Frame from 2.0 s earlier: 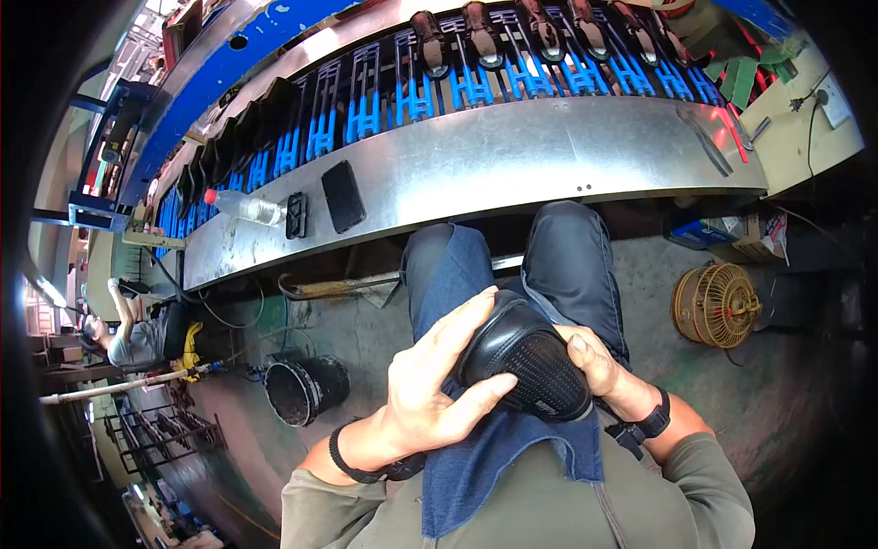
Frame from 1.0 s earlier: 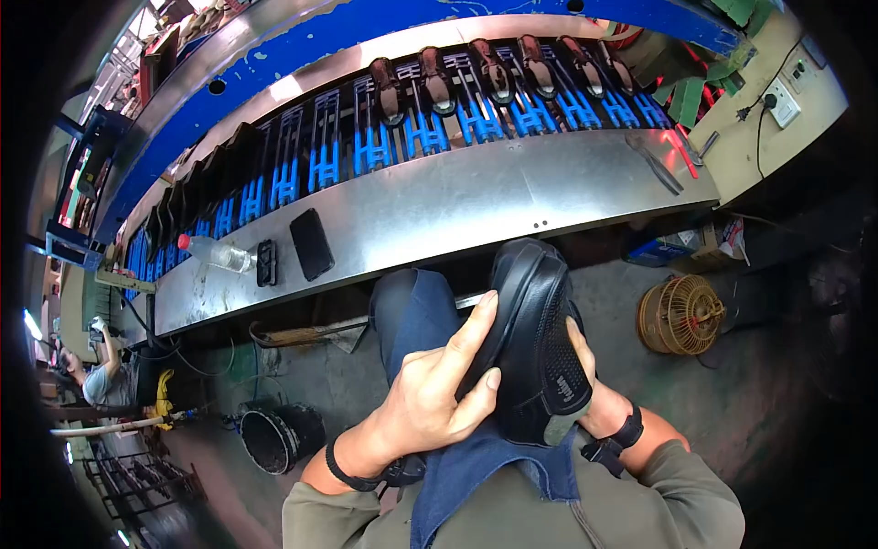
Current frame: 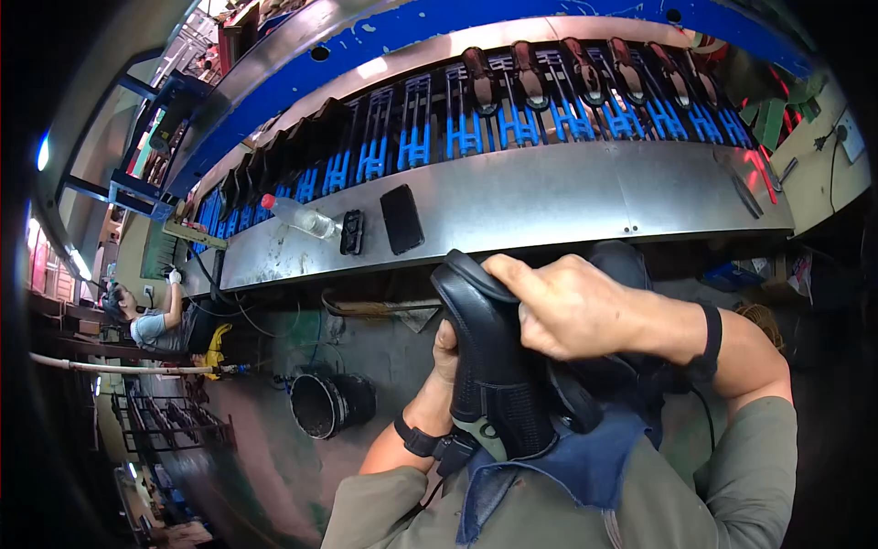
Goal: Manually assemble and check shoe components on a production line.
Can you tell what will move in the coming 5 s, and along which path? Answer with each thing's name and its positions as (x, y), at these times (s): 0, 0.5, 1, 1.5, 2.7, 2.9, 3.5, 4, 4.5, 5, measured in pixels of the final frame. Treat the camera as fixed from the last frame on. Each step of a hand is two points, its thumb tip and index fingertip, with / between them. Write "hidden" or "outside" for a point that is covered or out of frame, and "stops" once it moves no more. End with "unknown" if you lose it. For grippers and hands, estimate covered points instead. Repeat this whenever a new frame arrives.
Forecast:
black shoe with sole on green last: (499, 354) (507, 346) (554, 319) (557, 320) (548, 286) (544, 313) (533, 295) (579, 247) hidden hidden
black shoe upper on green last: (481, 80) (481, 80) (481, 80) (481, 80) (481, 80) (481, 80) (481, 80) (481, 80) (549, 116) (624, 171)
left hand: (439, 315)/(514, 285) (462, 288)/(518, 282) (501, 260)/(524, 257) (541, 401)/(554, 393) (522, 265)/(541, 230) (441, 250)/(451, 198) (465, 265)/(485, 255) (590, 307)/(573, 257) (387, 130)/(381, 123) (551, 42)/(567, 17)
right hand: (530, 314)/(494, 263) (564, 386)/(545, 333) (558, 248)/(551, 240) (587, 399)/(587, 388) (569, 255)/(542, 241) (609, 218)/(584, 183) (619, 337)/(614, 296) (619, 207)/(606, 228) (477, 111)/(482, 112) (652, 237)/(661, 216)

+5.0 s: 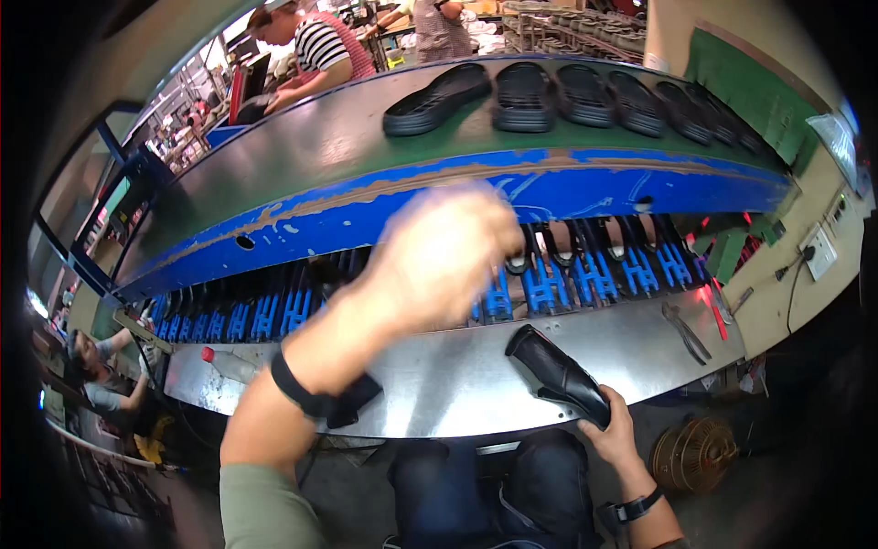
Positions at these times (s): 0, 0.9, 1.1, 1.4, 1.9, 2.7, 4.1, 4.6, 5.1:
black shoe upper on green last: (558, 375) outside (545, 522) (547, 530) outside outside outside outside outside
black rubber sole: (436, 99) (436, 525) (434, 514) outside outside outside (522, 533) (485, 540) (516, 534)
left hand: (486, 259)/(510, 224) (426, 503)/(410, 491) (387, 462)/(380, 449) (337, 509)/(406, 482) outside outside outside/(516, 530) outside/(490, 522) outside/(509, 536)
right hand: (587, 415)/(598, 390) (584, 523)/(551, 502) (572, 513)/(535, 513) (581, 529)/(534, 523) outside outside (580, 509)/(512, 524) (564, 526)/(495, 531) (561, 521)/(503, 519)

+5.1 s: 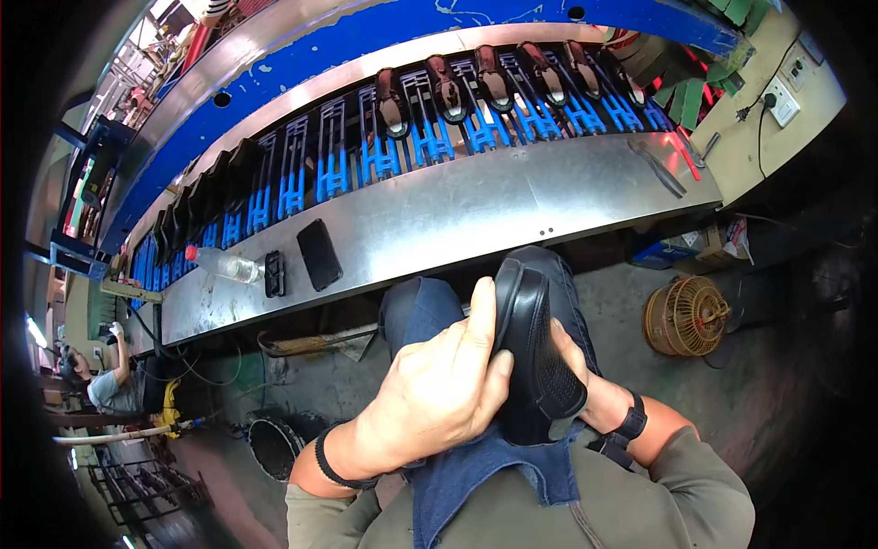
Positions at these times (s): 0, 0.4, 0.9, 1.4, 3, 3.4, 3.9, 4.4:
black shoe upper on green last: (535, 357) (406, 331) (417, 394) (432, 389) (472, 275) (474, 267) (468, 281) (481, 347)
black rubber sole: (502, 309) (418, 272) (431, 358) (436, 346) (482, 304) (468, 262) (447, 272) (473, 307)
left hand: (499, 360)/(489, 280) (386, 310)/(378, 270) (380, 387)/(403, 313) (404, 367)/(418, 303) (489, 349)/(480, 319) (471, 292)/(461, 267) (444, 282)/(449, 234) (498, 351)/(450, 289)
right hand: (553, 315)/(492, 324) (443, 376)/(454, 302) (442, 356)/(387, 305) (452, 378)/(438, 305) (511, 333)/(503, 302) (489, 284)/(492, 248) (517, 260)/(458, 260) (489, 344)/(478, 267)

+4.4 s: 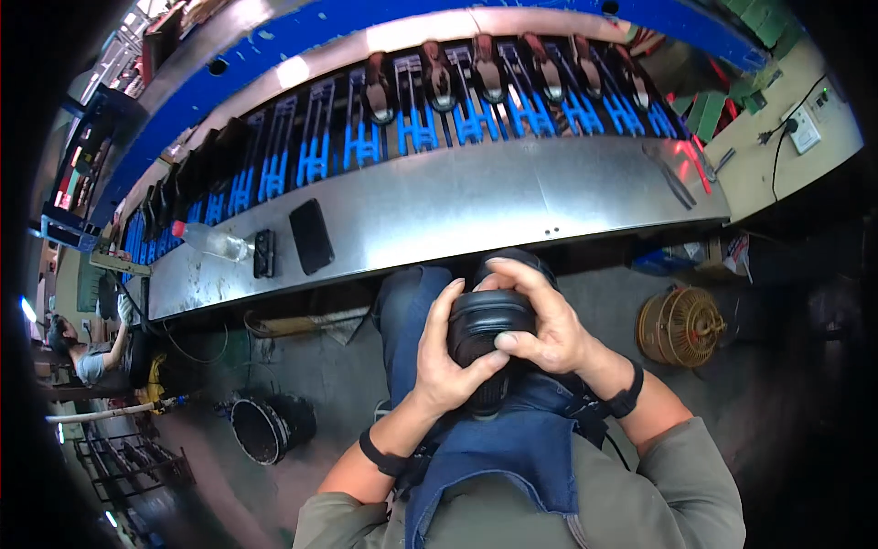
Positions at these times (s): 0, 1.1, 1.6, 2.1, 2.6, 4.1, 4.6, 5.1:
black shoe upper on green last: (487, 350) (514, 271) (320, 160) (278, 85) hidden hidden hidden hidden
black rubber sole: (491, 310) (509, 278) (320, 159) (281, 91) hidden hidden hidden hidden
black shoe upper on green last: (377, 88) (377, 88) (418, 116) (484, 168) (527, 199) (487, 400) (495, 418) (500, 420)
black rubber sole: hidden hidden hidden outside (403, 15) (400, 378) (448, 394) (456, 399)
left hand: (502, 353)/(457, 283) (513, 329)/(496, 266) (327, 136)/(302, 127) (441, 49)/(447, 9) (480, 179)/(449, 149) (366, 348)/(409, 321) (414, 388)/(467, 351) (431, 401)/(474, 359)
right hand: (496, 346)/(491, 263) (589, 217)/(556, 234) (377, 127)/(390, 100) (524, 187)/(515, 166) (546, 219)/(553, 182) (534, 371)/(472, 381) (529, 405)/(481, 394) (531, 408)/(482, 395)

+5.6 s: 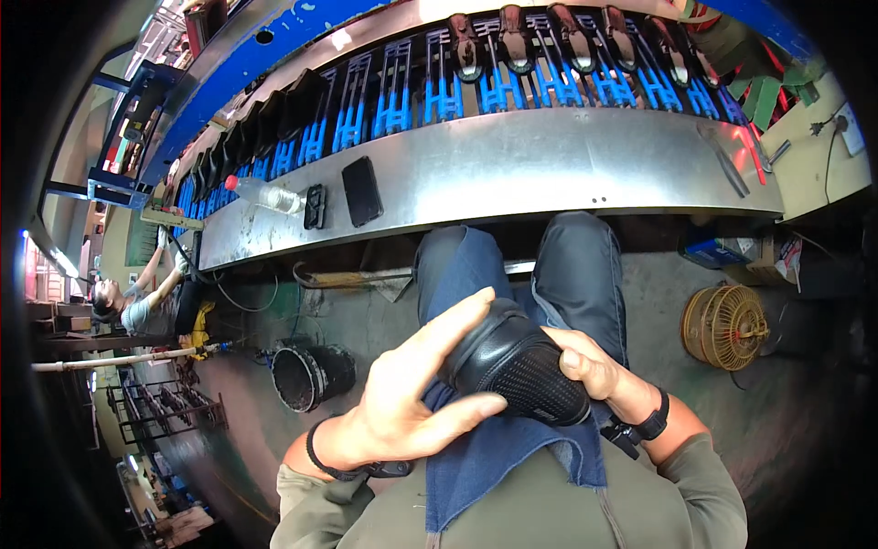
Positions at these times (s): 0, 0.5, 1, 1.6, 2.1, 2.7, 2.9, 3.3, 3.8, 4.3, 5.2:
black shoe upper on green last: (524, 368) (587, 330) (583, 340) (580, 342) (582, 340) (578, 331) (454, 305) (435, 354) (454, 360) (483, 311) (521, 268)
black rubber sole: (473, 336) (535, 282) (533, 291) (524, 291) (528, 287) (535, 286) (470, 231) (460, 321) (491, 330) (512, 277) (522, 335)
left hand: (491, 393)/(484, 306) (554, 382)/(523, 255) (504, 342)/(532, 247) (489, 346)/(526, 246) (523, 305)/(535, 244) (561, 365)/(507, 233) (435, 279)/(444, 233) (386, 324)/(449, 258) (443, 286)/(426, 225) (447, 226)/(488, 230) (501, 397)/(511, 392)
right hand: (558, 362)/(512, 353) (609, 290)/(547, 282) (614, 293)/(544, 304) (615, 294)/(543, 301) (613, 301)/(545, 302) (618, 294)/(546, 278) (479, 359)/(497, 278) (451, 337)/(439, 252) (482, 319)/(455, 251) (538, 365)/(501, 330) (543, 397)/(543, 385)

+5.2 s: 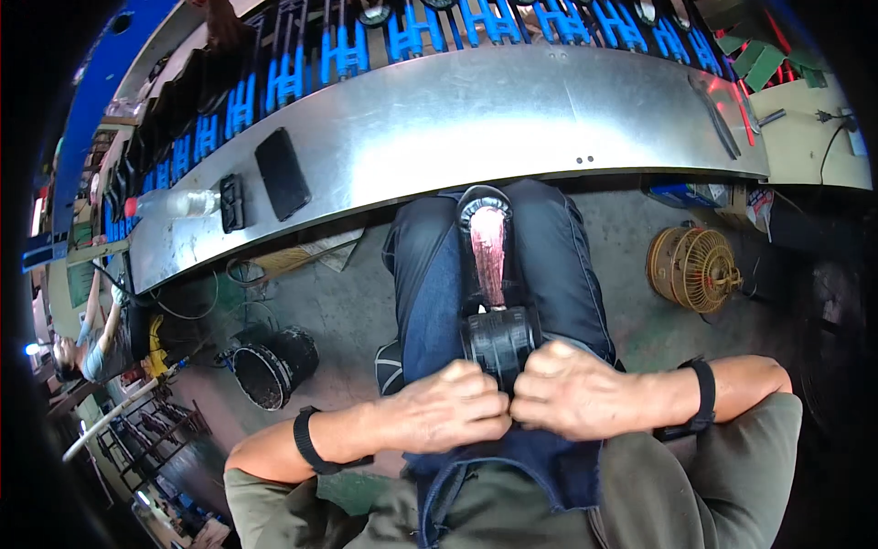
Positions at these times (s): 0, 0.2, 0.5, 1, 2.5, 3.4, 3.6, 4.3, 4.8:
black shoe upper on green last: (488, 261) (487, 233) (484, 198) (499, 237) (362, 98) hidden hidden hidden hidden
black rubber sole: (499, 350) (501, 308) (493, 227) (505, 273) (400, 91) hidden hidden hidden hidden
black shoe upper on green last: outside outside outside outside outside (590, 70) (656, 95) (729, 538) (598, 403)
black rubber sole: hidden hidden hidden hidden hidden hidden hidden (431, 317) (384, 351)
left hand: (484, 422)/(495, 417) (485, 362)/(492, 342) (487, 259)/(473, 224) (473, 282)/(479, 245) (357, 92)/(340, 88) unknown
right hand: (532, 417)/(531, 406) (529, 360)/(535, 333) (498, 252)/(516, 216) (519, 245)/(495, 200) (448, 17)/(443, 39) (608, 181)/(621, 141) (601, 191)/(634, 152) (633, 284)/(606, 237) (654, 337)/(570, 324)

